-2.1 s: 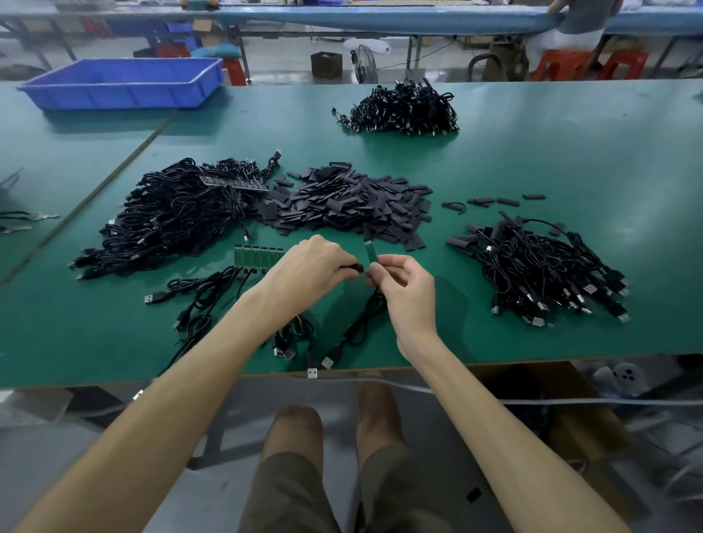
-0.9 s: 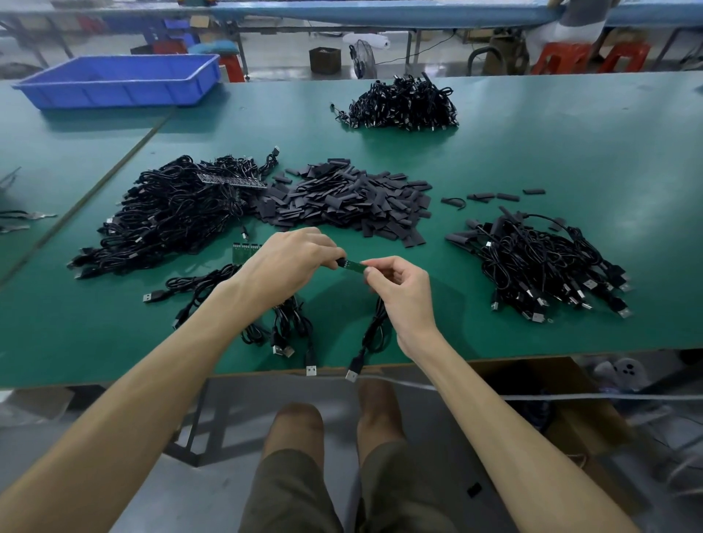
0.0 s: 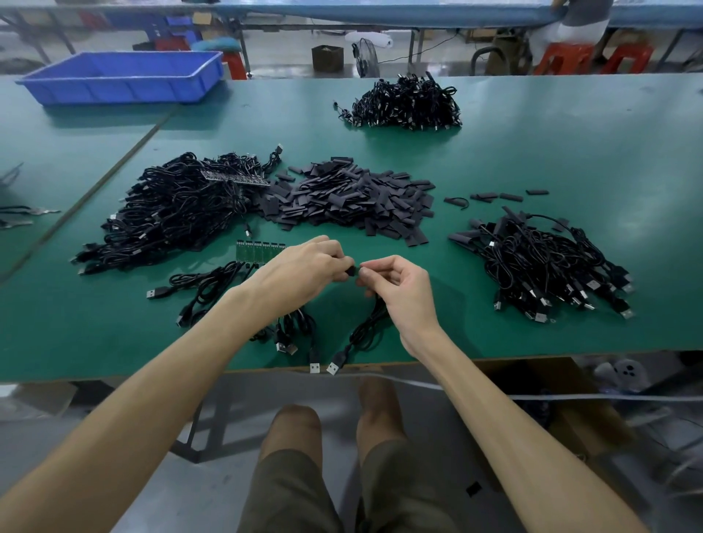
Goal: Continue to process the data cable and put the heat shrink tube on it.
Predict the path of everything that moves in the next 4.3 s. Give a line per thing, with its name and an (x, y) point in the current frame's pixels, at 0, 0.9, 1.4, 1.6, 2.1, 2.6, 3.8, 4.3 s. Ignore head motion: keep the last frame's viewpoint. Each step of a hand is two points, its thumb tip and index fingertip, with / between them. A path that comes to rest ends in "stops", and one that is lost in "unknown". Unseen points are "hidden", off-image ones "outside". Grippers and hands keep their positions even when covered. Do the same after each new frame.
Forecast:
black USB cable with small circuit board: (369, 325) (376, 331) (378, 333) (387, 336) (388, 340) (389, 340) (389, 332) (391, 333)
left hand: (348, 269)/(348, 265) (347, 272)/(355, 261) (344, 272)/(342, 263) (345, 273)/(340, 269) (345, 274)/(341, 270) (341, 275)/(342, 267) (339, 275)/(342, 264) (338, 282)/(345, 273)
right hand: (362, 275)/(364, 271) (365, 265)/(361, 276) (360, 271)/(357, 275) (361, 271)/(357, 275) (359, 270)/(351, 279) (357, 270)/(351, 285) (361, 272)/(357, 281) (357, 279)/(356, 288)

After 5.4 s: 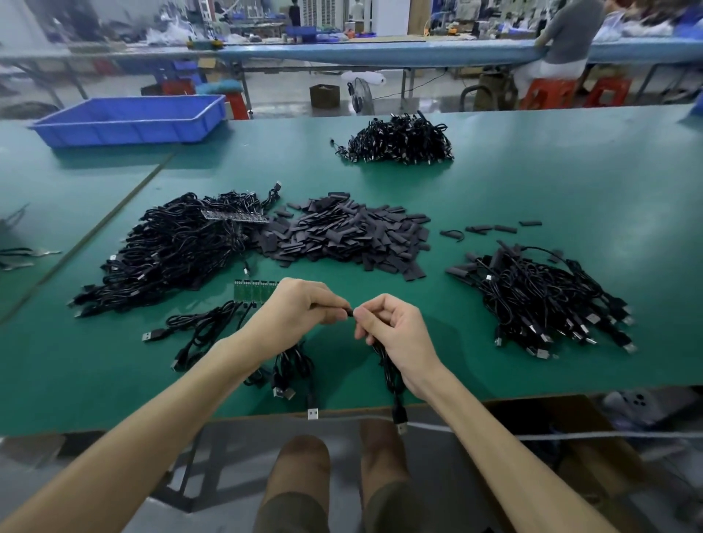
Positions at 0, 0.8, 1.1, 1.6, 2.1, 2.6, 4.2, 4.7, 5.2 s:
black USB cable with small circuit board: (390, 371) (391, 371) (392, 374) (391, 373) (389, 369) (391, 368) (476, 276) (512, 294) hidden
left hand: (340, 316)/(349, 311) (345, 318)/(350, 312) (342, 319)/(349, 313) (347, 318)/(353, 313) (337, 302)/(339, 291) (344, 291)/(343, 285) (475, 265)/(469, 273) (527, 281)/(502, 269) (404, 252)/(404, 247)
right hand: (355, 312)/(357, 317) (356, 311)/(357, 319) (354, 314)/(357, 323) (349, 312)/(356, 322) (359, 306)/(361, 315) (361, 308)/(364, 316) (391, 299)/(382, 298) unknown

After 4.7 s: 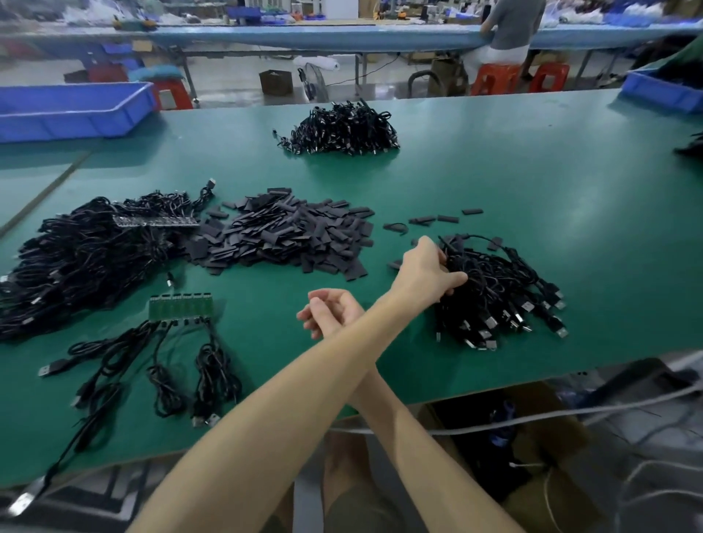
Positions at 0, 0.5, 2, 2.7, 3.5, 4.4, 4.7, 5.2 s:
green circuit board strip with attached cables: (180, 308) (180, 308) (270, 311) (243, 301) (189, 324) (188, 306) (191, 288) (181, 292)
black USB cable with small circuit board: (222, 376) hidden (230, 394) (234, 375) (269, 333) (275, 343) (285, 338) (296, 349)
left hand: (463, 275)/(440, 264) (335, 253)/(337, 247) (280, 321)/(274, 311) (257, 312)/(251, 301) (212, 324)/(207, 316) (190, 313)/(199, 305) (192, 292)/(197, 279) (317, 278)/(342, 248)

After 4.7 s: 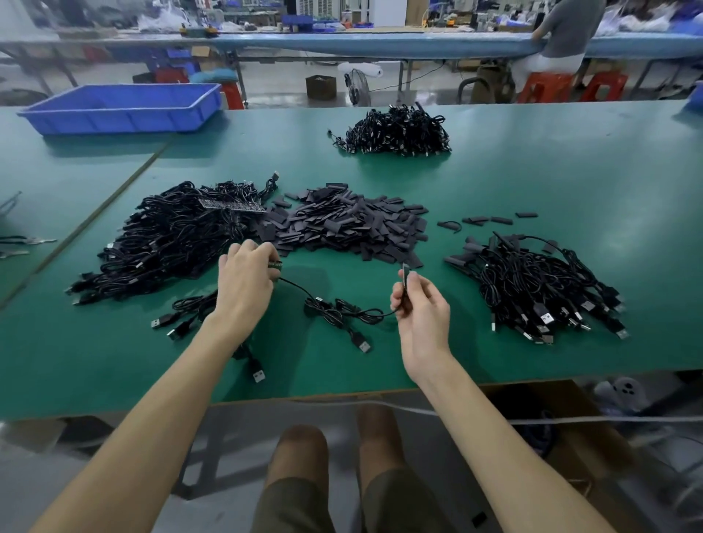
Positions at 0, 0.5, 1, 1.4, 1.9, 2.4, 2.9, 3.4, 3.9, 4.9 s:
black USB cable with small circuit board: (354, 314) (362, 326) (361, 325) (393, 321) (415, 357) (418, 361) (411, 372) (409, 362) (416, 361) (415, 359)
black heat shrink tube: hidden hidden (382, 252) (350, 285) (356, 290) (358, 293) (353, 300) (352, 296) (362, 300) (363, 303)
left hand: (266, 270)/(271, 258) (376, 266)/(402, 240) (380, 245)/(381, 249) (354, 284)/(362, 287) (347, 290)/(361, 288) (353, 293)/(364, 290) (362, 301)/(370, 299) (356, 297)/(363, 295) (362, 299)/(371, 309) (363, 302)/(373, 301)
right hand: (409, 277)/(399, 278) (398, 288)/(389, 281) (396, 284)/(390, 280) (429, 251)/(426, 250) (378, 289)/(384, 292) (376, 292)/(384, 297) (370, 295)/(378, 298) (377, 302)/(381, 299) (379, 295)/(383, 293) (372, 305)/(374, 300)

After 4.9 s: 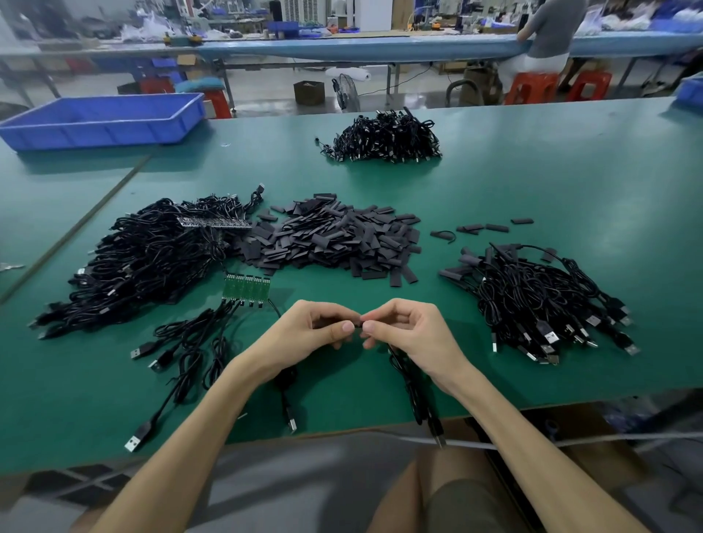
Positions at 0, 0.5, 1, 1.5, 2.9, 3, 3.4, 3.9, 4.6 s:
right hand: (364, 327)/(366, 321) (365, 329)/(367, 327) (363, 327)/(366, 329) (362, 328)/(365, 331) (363, 334)/(372, 338) (363, 336)/(370, 338) (362, 340)/(368, 340) (364, 326)/(369, 326) (365, 333)/(370, 330)

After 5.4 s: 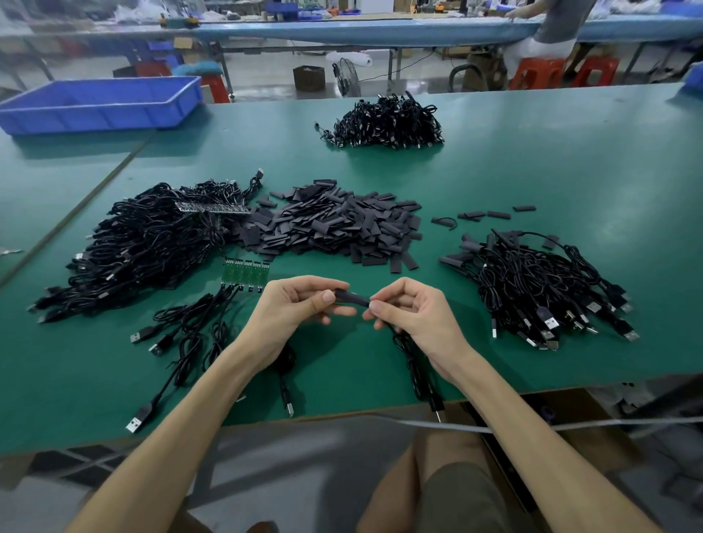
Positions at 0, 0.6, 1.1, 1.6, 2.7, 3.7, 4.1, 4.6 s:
black USB cable with small circuit board: (416, 366) (420, 369) (419, 367) (421, 367) (416, 370) (494, 273) (497, 279) hidden
black heat shrink tube: (350, 298) (352, 307) (351, 309) (353, 308) (354, 304) (477, 208) hidden hidden
left hand: (336, 295)/(347, 287) (352, 313)/(355, 303) (351, 313)/(354, 303) (348, 312)/(352, 302) (342, 291)/(347, 301) (514, 252)/(494, 262) (512, 258)/(477, 254) (274, 289)/(261, 272)
right hand: (369, 307)/(375, 302) (365, 314)/(373, 311) (364, 315)/(373, 311) (366, 315)/(376, 311) (362, 315)/(365, 311) (406, 291)/(400, 294) (403, 292)/(400, 284) (396, 288)/(387, 283)

